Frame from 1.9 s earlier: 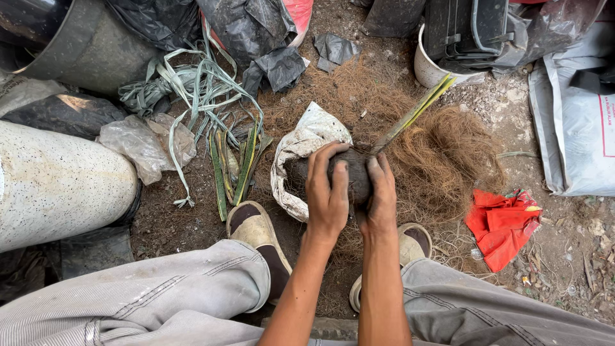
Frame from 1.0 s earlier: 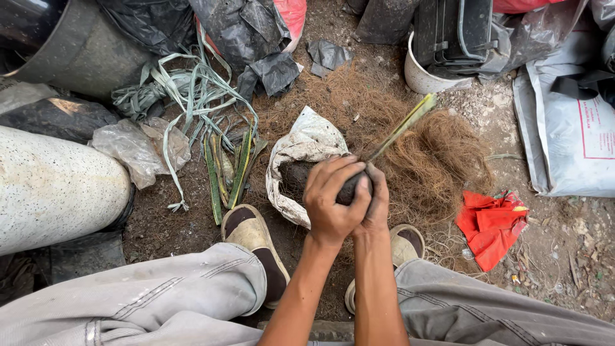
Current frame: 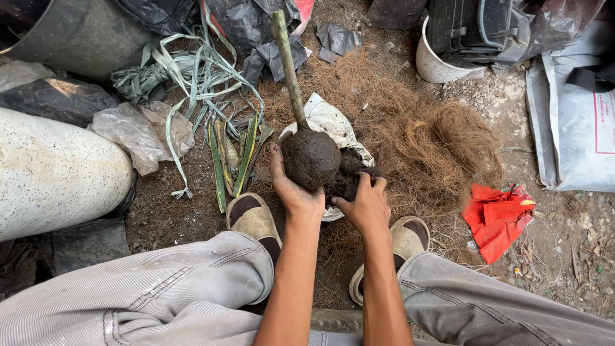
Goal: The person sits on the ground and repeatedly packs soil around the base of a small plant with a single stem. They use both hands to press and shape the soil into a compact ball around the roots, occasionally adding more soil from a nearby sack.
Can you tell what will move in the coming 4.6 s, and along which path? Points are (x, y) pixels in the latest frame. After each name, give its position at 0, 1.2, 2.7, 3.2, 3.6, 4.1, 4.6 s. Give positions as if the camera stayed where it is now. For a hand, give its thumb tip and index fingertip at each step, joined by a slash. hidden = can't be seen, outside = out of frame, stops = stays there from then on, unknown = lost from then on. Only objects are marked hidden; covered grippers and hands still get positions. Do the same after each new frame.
handful of dark soil: (356, 180) (362, 179) (358, 168) (361, 170) (362, 169) (356, 164) (362, 169)
right hand: (336, 202)/(361, 174) (358, 180)/(361, 169) (342, 166)/(353, 157) (333, 173)/(341, 162) (334, 187)/(336, 155) (336, 178)/(354, 152) (334, 164)/(338, 154)

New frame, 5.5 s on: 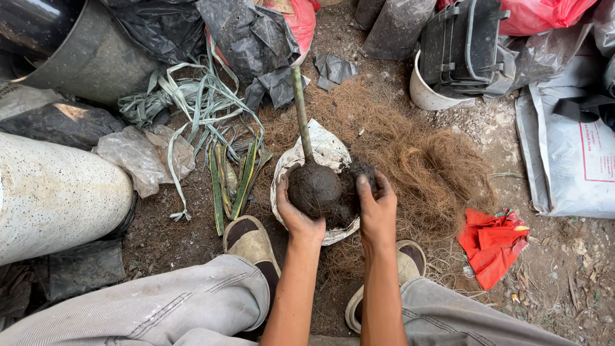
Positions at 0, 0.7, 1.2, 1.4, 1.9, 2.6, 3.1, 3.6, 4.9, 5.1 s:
plant cutting with dark soil ball: (314, 189) (316, 191) (330, 197) (338, 198) (341, 192) (339, 189) (335, 182) (335, 187) (339, 187) (342, 182)
left hand: (282, 181)/(297, 164) (287, 180)/(302, 168) (309, 186)/(318, 170) (323, 193)/(333, 169) (332, 177)/(331, 166) (323, 173)/(324, 159) (330, 176)/(318, 156) (331, 178)/(324, 160) (336, 174)/(324, 159) (333, 169)/(324, 153)
right hand: (362, 178)/(369, 173) (357, 180)/(362, 170) (355, 182)/(341, 173) (369, 182)/(346, 177) (352, 185)/(351, 168) (358, 185)/(355, 170) (356, 183)/(356, 163) (360, 179)/(348, 168) (365, 177)/(346, 174) (353, 183)/(355, 168)

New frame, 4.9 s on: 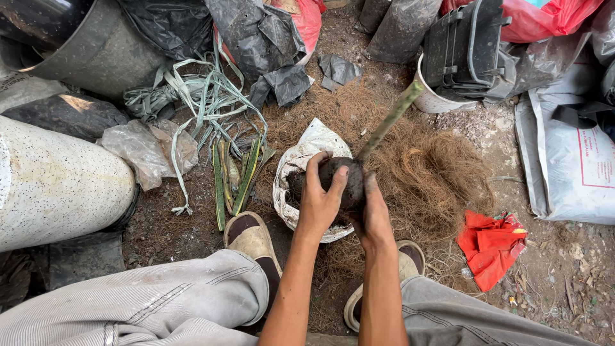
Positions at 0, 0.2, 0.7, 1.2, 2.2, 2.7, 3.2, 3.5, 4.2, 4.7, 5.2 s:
plant cutting with dark soil ball: (344, 183) (348, 178) (346, 176) (347, 186) (338, 188) (344, 187) (339, 182) (342, 180) (357, 192) (361, 193) (360, 199)
left hand: (343, 169)/(330, 155) (340, 165)/(331, 149) (341, 170)/(333, 149) (337, 172)/(337, 157) (336, 174)/(329, 162) (329, 167)/(330, 158) (339, 170)/(323, 150) (346, 173)/(333, 153) (380, 190)/(368, 165) (370, 195)/(358, 166) (354, 187)/(355, 171)
right hand: (370, 174)/(351, 171) (359, 179)/(361, 165) (365, 180)/(365, 164) (368, 181)/(365, 166) (363, 187)/(356, 172) (372, 176)/(350, 172) (352, 191)/(358, 168) (361, 181)/(363, 166) (383, 174)/(371, 173) (386, 175)/(370, 171) (404, 179)/(372, 173)

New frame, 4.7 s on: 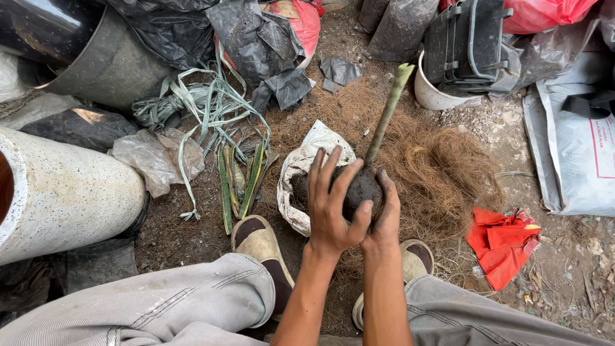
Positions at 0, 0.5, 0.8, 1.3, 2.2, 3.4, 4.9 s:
plant cutting with dark soil ball: (357, 194) (357, 200) (368, 201) (359, 201) (374, 204) (341, 200) (341, 182)
left hand: (364, 196)/(351, 168) (348, 189)/(349, 173) (386, 208)/(378, 183) (342, 177)/(351, 170) (376, 204)/(367, 177) (320, 188)/(327, 173) (346, 183)/(321, 152)
right hand: (383, 175)/(367, 172) (401, 178)/(370, 174) (402, 185)/(381, 176) (393, 183)/(371, 158) (414, 187)/(380, 172) (354, 186)/(355, 156) (367, 184)/(365, 168)

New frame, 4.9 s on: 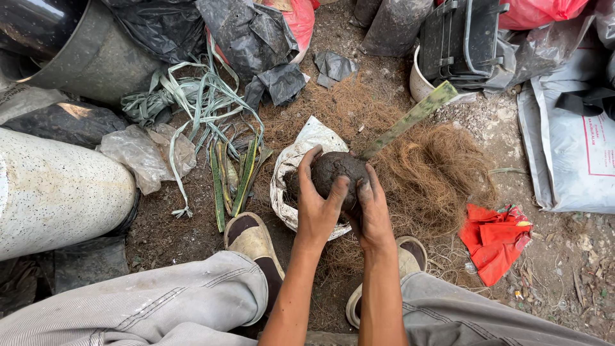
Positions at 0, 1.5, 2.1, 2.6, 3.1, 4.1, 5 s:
plant cutting with dark soil ball: (339, 179) (322, 177) (327, 181) (334, 187) (339, 189) (353, 188) (329, 175)
left hand: (345, 180)/(318, 148) (297, 165)/(298, 153) (309, 173)/(308, 156) (326, 180)/(319, 157) (338, 169)/(325, 165) (333, 168)/(347, 160) (324, 168)/(311, 150)
right hand: (365, 181)/(363, 164) (339, 191)/(344, 161) (351, 177)/(350, 167) (362, 170)/(352, 164) (357, 176)/(360, 169) (378, 175)/(363, 168) (353, 175)/(352, 159)

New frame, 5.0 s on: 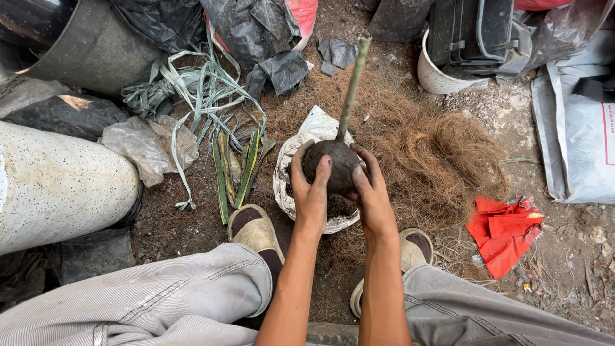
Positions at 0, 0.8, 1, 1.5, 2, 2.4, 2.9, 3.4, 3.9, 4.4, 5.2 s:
plant cutting with dark soil ball: (331, 166) (358, 184) (345, 178) (366, 188) (360, 190) (358, 192) (358, 184) (352, 186) (355, 183) stops
left hand: (325, 159)/(312, 142) (377, 181)/(373, 168) (334, 172)/(344, 160) (381, 197)/(369, 158) (365, 188)/(359, 170) (356, 185)/(353, 170) (344, 168)/(343, 155) (343, 167)/(338, 159) (363, 175)/(359, 161) (375, 183)/(372, 165) (353, 164)/(355, 156)
right hand: (355, 167)/(354, 150) (386, 162)/(362, 163) (371, 158)/(353, 159) (401, 170)/(381, 162) (392, 169)/(372, 164) (384, 171)/(360, 165) (394, 170)/(371, 163) (392, 164)/(361, 159) (384, 163)/(364, 163) (389, 165)/(372, 164) (385, 164)/(371, 161)

